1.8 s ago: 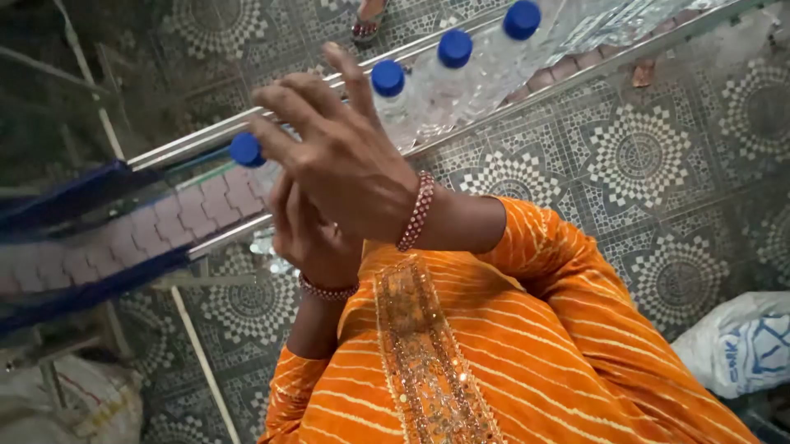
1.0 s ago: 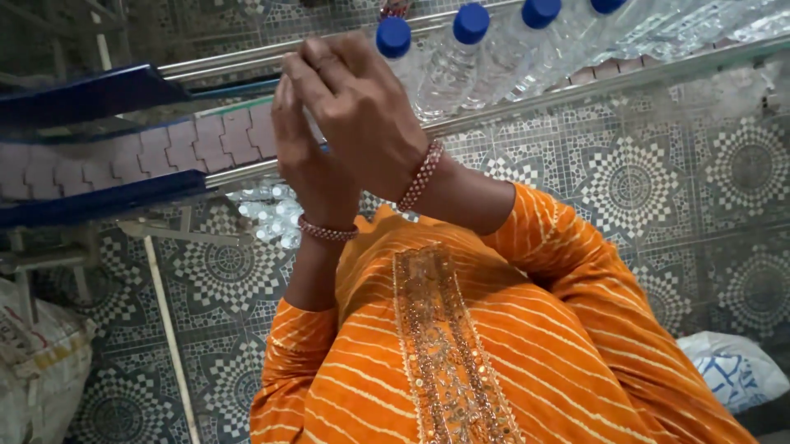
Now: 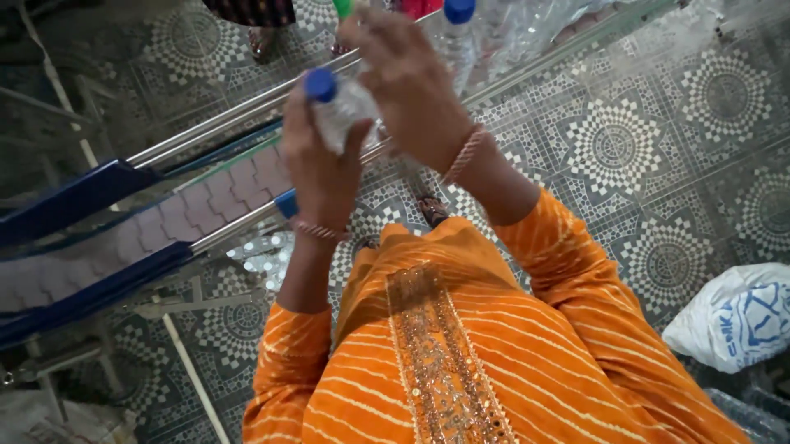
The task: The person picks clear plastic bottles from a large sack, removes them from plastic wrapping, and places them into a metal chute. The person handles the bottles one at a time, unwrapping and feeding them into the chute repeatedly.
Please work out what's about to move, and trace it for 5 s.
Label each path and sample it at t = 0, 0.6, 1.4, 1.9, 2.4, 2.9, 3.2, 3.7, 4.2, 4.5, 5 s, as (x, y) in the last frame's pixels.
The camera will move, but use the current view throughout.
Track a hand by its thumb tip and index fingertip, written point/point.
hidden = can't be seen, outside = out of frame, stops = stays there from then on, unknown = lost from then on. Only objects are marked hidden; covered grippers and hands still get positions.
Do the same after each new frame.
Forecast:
clear bottle with blue cap: (341, 113) (263, 195) hidden hidden hidden hidden hidden hidden hidden hidden hidden
clear bottle with blue cap: (316, 133) (252, 152) hidden hidden hidden hidden hidden hidden hidden hidden hidden
left hand: (373, 118)/(313, 78) (308, 203)/(226, 189) (358, 390)/(328, 383) (335, 413)/(310, 409) (294, 443)/(278, 443) (349, 293)/(340, 275) (408, 266)/(404, 244) (422, 271)/(419, 250) (411, 254)/(405, 233) (412, 237)/(405, 217) (417, 240)/(410, 219)
right hand: (362, 81)/(357, 71) (280, 150)/(255, 125) (335, 351)/(316, 347) (316, 379)/(295, 380) (272, 410)/(253, 413) (382, 254)/(376, 245) (440, 239)/(440, 230) (469, 263)/(468, 255) (476, 252)/(474, 241) (485, 241)/(485, 234) (457, 260)/(455, 254)

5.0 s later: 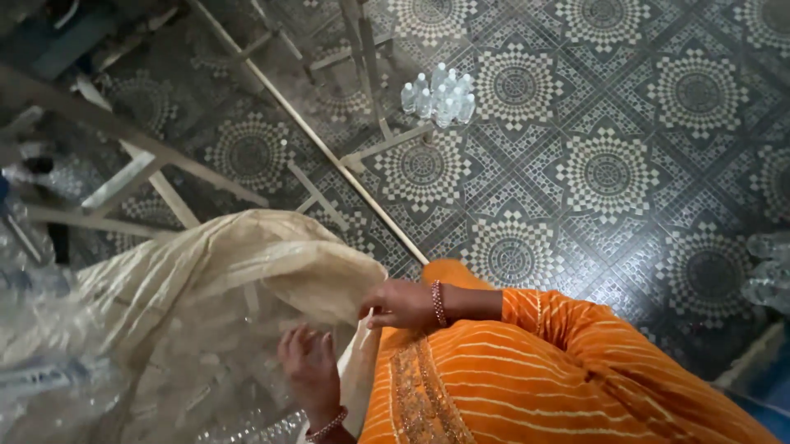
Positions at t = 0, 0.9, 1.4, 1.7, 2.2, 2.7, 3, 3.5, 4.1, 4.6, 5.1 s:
empty uncapped clear plastic bottle: hidden (114, 264) (122, 239) (100, 338) (99, 393) (172, 357) (153, 353) (162, 223) (146, 202) hidden hidden
empty uncapped clear plastic bottle: hidden hidden (107, 218) (107, 218) (49, 216) (127, 221) (187, 276) (307, 270) (150, 303) (87, 251) (100, 261)
left hand: (328, 337)/(307, 327) (267, 348)/(209, 342) (156, 297)/(94, 291) (162, 359)/(79, 363) (163, 415)/(103, 407) (210, 392)/(142, 384) (194, 389)/(117, 384) (192, 260)/(107, 249) (142, 245)/(62, 232) (130, 317)/(91, 306) (163, 258)/(27, 259)
right hand: (370, 327)/(365, 321) (297, 335)/(273, 321) (159, 302)/(143, 227) (142, 283)/(127, 227) (34, 244)/(79, 167) (93, 244)/(112, 155) (198, 330)/(198, 239) (296, 317)/(327, 240) (176, 356)/(188, 266) (85, 286)/(101, 203) (185, 215)/(179, 180)

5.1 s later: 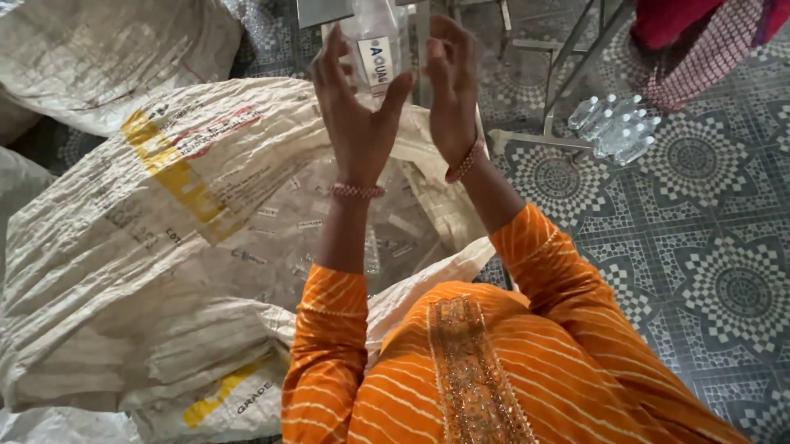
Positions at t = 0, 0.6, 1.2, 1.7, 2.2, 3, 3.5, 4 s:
empty uncapped clear plastic bottle: hidden (370, 30) (346, 54) (520, 141) (463, 110) (368, 43) (362, 119) (294, 141)
empty uncapped clear plastic bottle: (374, 52) (351, 140) (310, 169) (373, 73) (358, 19) (370, 16) (377, 14) (370, 62)
left hand: (412, 73)/(338, 22) (385, 173)/(327, 133) (345, 187)/(286, 160) (401, 124)/(336, 81) (380, 41)/(322, 5) (391, 86)/(329, 35) (394, 172)/(366, 141) (346, 178)/(296, 144)
right hand: (434, 53)/(439, 25) (348, 54)/outside (306, 59)/outside (467, 195)/(528, 115) (452, 159)/(502, 84) (418, 54)/(403, 13) (351, 33)/outside (356, 118)/(386, 46)

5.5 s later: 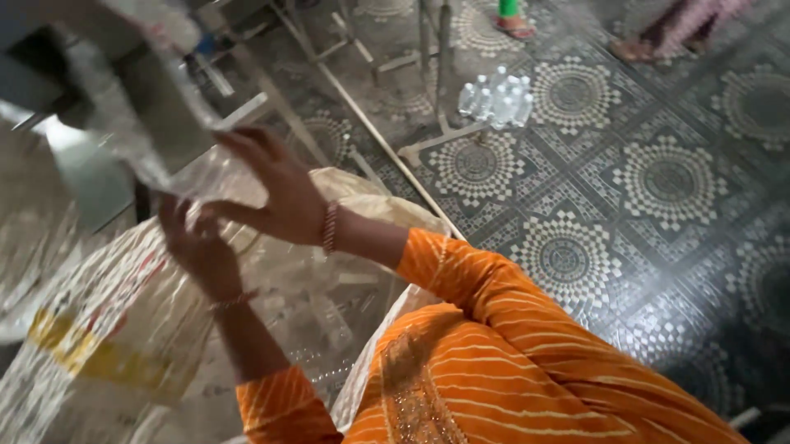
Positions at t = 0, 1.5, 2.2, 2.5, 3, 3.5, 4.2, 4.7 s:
empty uncapped clear plastic bottle: (167, 166) (252, 243) (309, 234) (301, 238) (292, 247) (304, 259) (309, 251) (272, 291)
empty uncapped clear plastic bottle: (216, 179) (161, 319) (161, 177) (187, 179) (194, 169) (194, 169) (194, 169) (181, 168)
left hand: (207, 221)/(173, 190) (203, 336)/(143, 315) (197, 190)/(131, 184) (185, 169)/(129, 167) (194, 247)/(140, 254) (260, 285)/(255, 244) (303, 276)/(272, 239) (277, 310)/(242, 290)
right hand: (213, 210)/(215, 132) (297, 272)/(284, 205) (346, 267)/(344, 202) (339, 269)/(337, 206) (320, 275)/(323, 227) (322, 283)/(324, 229) (336, 277)/(332, 232) (324, 263)/(315, 241)

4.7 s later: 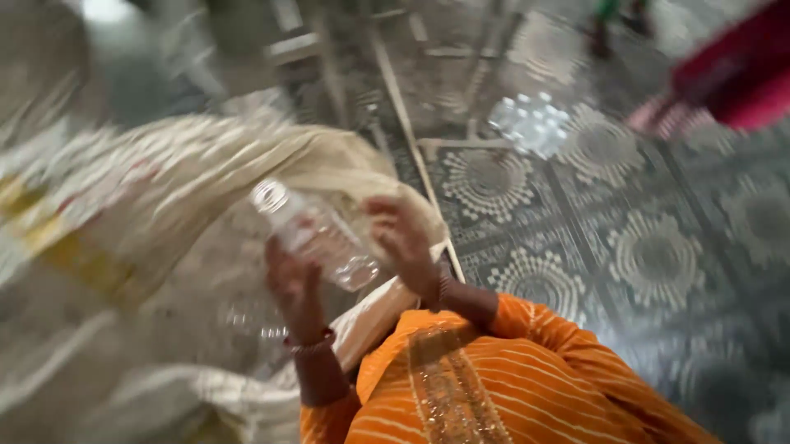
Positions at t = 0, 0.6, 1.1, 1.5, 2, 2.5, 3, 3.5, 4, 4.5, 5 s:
empty uncapped clear plastic bottle: (316, 237) (268, 277) (370, 189) (427, 76) (474, 143) (382, 111) (358, 110) (341, 90) (381, 94) stops
empty uncapped clear plastic bottle: (308, 79) (286, 71) (503, 110) (596, 136) (678, 172) (643, 192) (563, 221) (482, 234) (488, 232) (476, 238) (436, 185)
left hand: (317, 258)/(285, 222) (296, 282)/(257, 246) (371, 216)/(324, 163) (406, 118)/(348, 78) (320, 132)/(290, 108) (292, 118)/(227, 90) (308, 140)/(264, 117) (294, 108)/(246, 80) (296, 130)/(244, 106) (302, 149)/(266, 137) (338, 213)/(304, 185)
right hand: (374, 231)/(370, 205) (270, 41)/outside (451, 167)/(516, 99) (520, 179)/(596, 118) (541, 207)/(625, 140) (516, 219)/(596, 152) (462, 251)/(512, 162) (422, 274)/(444, 188) (428, 269)/(452, 189) (431, 251)/(437, 193) (395, 229)/(409, 148)

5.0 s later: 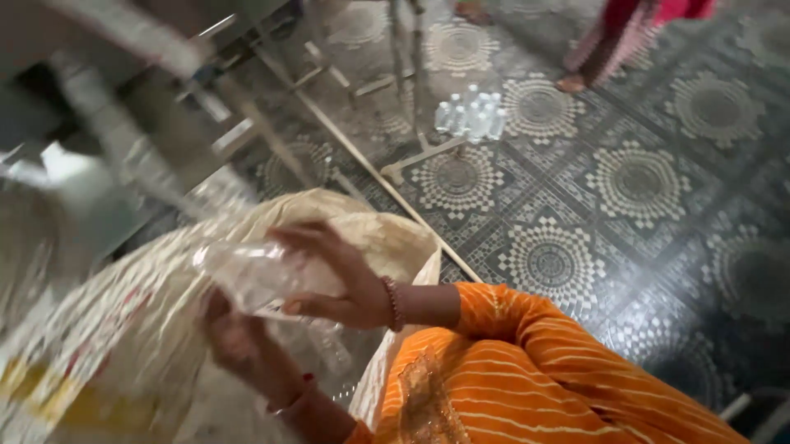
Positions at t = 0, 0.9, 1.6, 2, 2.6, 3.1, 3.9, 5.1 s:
empty uncapped clear plastic bottle: (216, 197) hidden hidden (272, 187) (385, 204) (378, 227) (241, 182) (223, 285)
empty uncapped clear plastic bottle: (265, 277) (288, 159) (247, 202) (287, 267) (260, 229) (244, 157) hidden (268, 174)
left hand: (243, 306)/(212, 289) (243, 203)/(193, 177) (282, 234)/(208, 201) (313, 296)/(246, 242) (298, 250)/(227, 221) (257, 149)/(200, 141) (251, 232)/(207, 206) (273, 294)/(205, 287)
right hand: (284, 309)/(273, 232) (295, 179)/(305, 126) (278, 163)/(268, 150) (311, 214)/(295, 158) (422, 227)/(422, 160) (408, 237)/(400, 179) (251, 181)/(251, 137) (290, 241)/(296, 160)

